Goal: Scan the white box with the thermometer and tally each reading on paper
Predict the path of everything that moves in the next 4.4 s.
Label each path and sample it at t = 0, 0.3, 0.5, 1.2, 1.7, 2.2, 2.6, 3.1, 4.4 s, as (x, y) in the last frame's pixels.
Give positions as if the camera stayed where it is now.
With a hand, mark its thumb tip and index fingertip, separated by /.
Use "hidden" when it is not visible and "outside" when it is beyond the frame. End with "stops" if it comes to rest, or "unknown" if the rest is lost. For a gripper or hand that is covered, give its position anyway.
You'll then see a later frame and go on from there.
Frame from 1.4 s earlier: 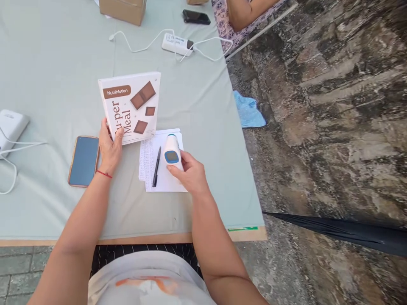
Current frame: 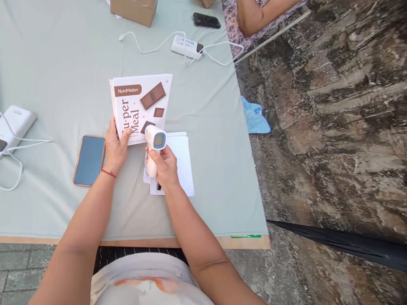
white and blue infrared thermometer: (155, 146) (153, 147) (161, 150) (200, 159) (204, 168) stops
black pen: (159, 181) (159, 181) (159, 181) (159, 181) (159, 181) (207, 145) (186, 143) stops
left hand: (130, 130)/(124, 116) (130, 129)/(124, 116) (131, 129)/(123, 115) (131, 128)/(122, 114) (126, 130)/(116, 111) (137, 135)/(117, 113) (137, 137)/(119, 117) stops
right hand: (149, 150)/(149, 146) (146, 151)/(149, 147) (153, 154)/(154, 153) (187, 166)/(189, 160) (180, 161)/(175, 153) (178, 143)/(181, 145) (167, 142)/(166, 141) stops

